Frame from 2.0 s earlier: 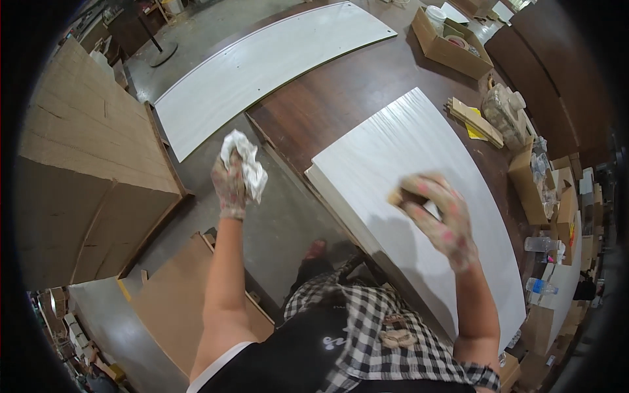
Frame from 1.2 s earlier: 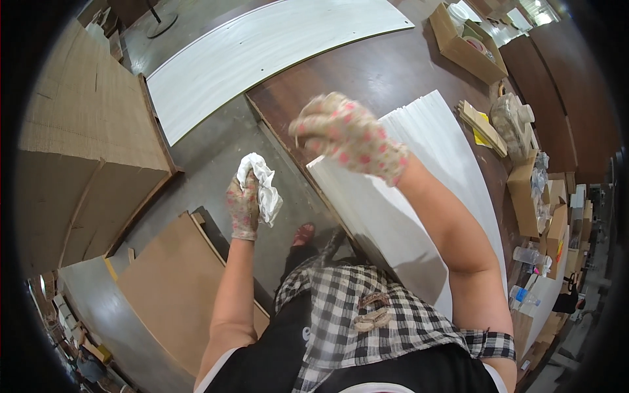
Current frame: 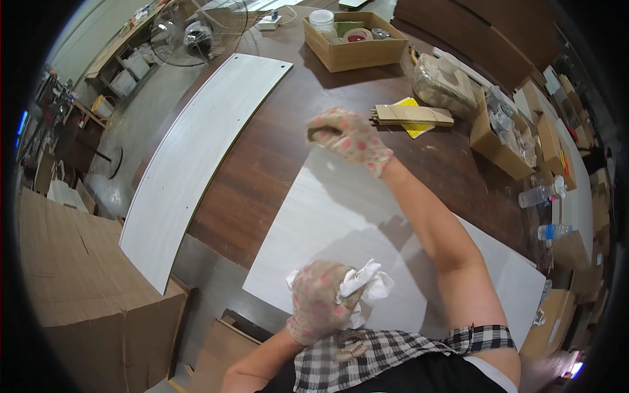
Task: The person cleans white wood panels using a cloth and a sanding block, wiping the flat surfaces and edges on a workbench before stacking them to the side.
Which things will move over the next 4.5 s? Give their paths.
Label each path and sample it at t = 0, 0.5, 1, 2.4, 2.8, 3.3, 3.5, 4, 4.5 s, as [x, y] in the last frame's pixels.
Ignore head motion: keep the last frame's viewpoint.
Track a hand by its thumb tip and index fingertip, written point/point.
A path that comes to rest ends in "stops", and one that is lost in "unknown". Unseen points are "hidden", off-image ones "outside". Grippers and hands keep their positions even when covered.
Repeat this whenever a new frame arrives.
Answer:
white cloth: [360, 286] [343, 263] [328, 236] [469, 265] [225, 138] [250, 190] [263, 186] [145, 128] [128, 229]
gray sanding block: [323, 132] [359, 133] [467, 192] hidden hidden hidden hidden hidden hidden
white wood panel: [388, 251] [388, 251] [388, 251] [388, 251] [388, 251] [407, 269] [406, 270] [456, 223] [442, 322]
left hand: [362, 283]/[353, 273] [346, 260]/[336, 250] [330, 225]/[317, 217] [472, 266]/[482, 246] [243, 125]/[233, 126] [255, 176]/[245, 169] [267, 171]/[259, 166] [103, 100]/[132, 84] [134, 241]/[148, 215]
right hand: [319, 135]/[313, 127] [349, 133]/[348, 123] [465, 195]/[463, 186] [501, 300]/[518, 277] [524, 297]/[534, 287] [536, 280]/[534, 281] [538, 280]/[533, 283] [593, 279]/[592, 270] [547, 332]/[541, 320]

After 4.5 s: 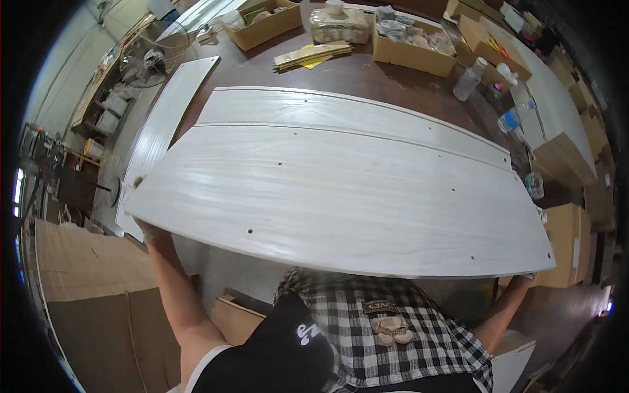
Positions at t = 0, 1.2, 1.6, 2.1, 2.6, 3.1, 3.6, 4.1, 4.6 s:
white cloth: [126, 192] [200, 222] [165, 301] [188, 326] [170, 267] [149, 246] [176, 142] [370, 135] [359, 140]
gray sanding block: hidden hidden hidden hidden hidden hidden hidden [503, 215] [512, 183]
white wood panel: [349, 196] [372, 176] [202, 168] [157, 193] [146, 160] [167, 88] stops
left hand: [130, 199]/[140, 180] [190, 210]/[195, 209] [151, 298]/[155, 291] [172, 320]/[174, 315] [159, 259]/[162, 256] [141, 228]/[141, 228] [169, 115]/[178, 108] [380, 121]/[379, 117] [364, 126]/[368, 120]
right hand: [554, 249]/[543, 235] [430, 265]/[434, 255] [252, 211]/[249, 201] [192, 193]/[196, 196] [215, 222]/[217, 228] [243, 186]/[240, 194] [455, 132]/[447, 125] [501, 215]/[508, 208] [507, 187]/[516, 176]

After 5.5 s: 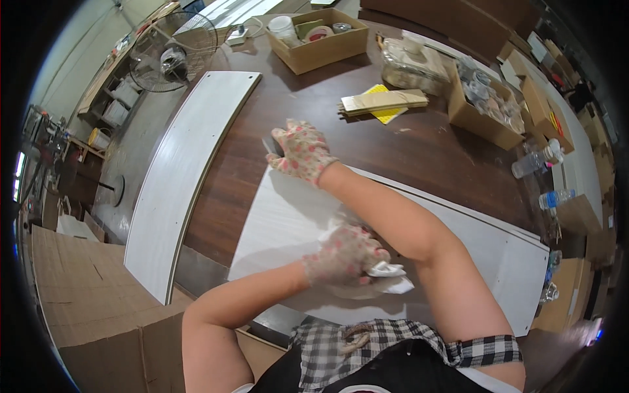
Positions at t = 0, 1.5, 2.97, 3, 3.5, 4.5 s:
white cloth: [371, 272] [337, 216] [366, 154] [368, 154] [373, 158] [364, 125]
gray sanding block: [274, 147] [500, 199] [536, 201] [533, 205] [537, 228] [523, 306]
left hand: [368, 276]/[381, 260] [349, 203]/[343, 198] [374, 140]/[365, 136] [376, 140]/[367, 137] [379, 143]/[371, 139] [375, 111]/[375, 108]
right hand: [280, 155]/[288, 140] [485, 197]/[489, 195] [536, 205]/[536, 198] [535, 206]/[535, 199] [534, 225]/[535, 217] [510, 314]/[530, 302]

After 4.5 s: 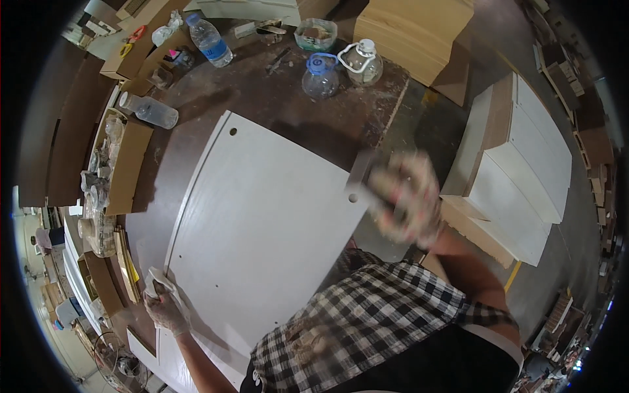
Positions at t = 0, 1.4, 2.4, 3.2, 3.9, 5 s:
white cloth: [169, 293] [161, 308] [285, 339] [276, 332] [263, 336] [294, 319]
gray sanding block: [371, 183] [248, 250] [229, 345] [240, 317] [338, 152] [366, 177]
left hand: [158, 284]/[156, 280] [150, 305]/[142, 299] [275, 337]/[277, 333] [270, 332]/[271, 328] [247, 333]/[248, 325] [296, 317]/[278, 311]
right hand: [371, 209]/[365, 176] [261, 263]/[241, 247] [240, 349]/[220, 347] [250, 322]/[235, 315] [336, 166]/[335, 145] [379, 195]/[376, 171]

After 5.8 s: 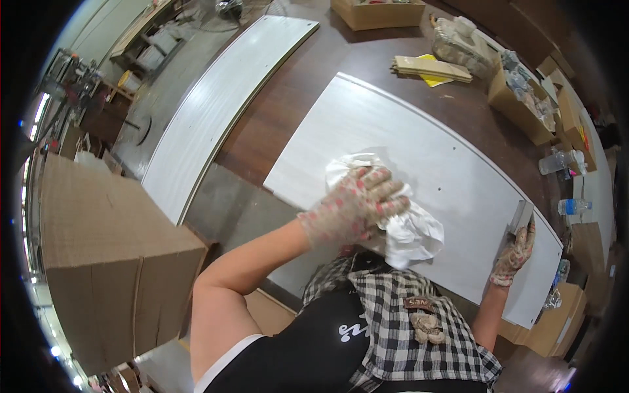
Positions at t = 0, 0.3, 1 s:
white cloth: [393, 214] [366, 126] [477, 171]
left hand: [372, 211]/[399, 185] [362, 130]/[369, 116] [475, 189]/[488, 165]

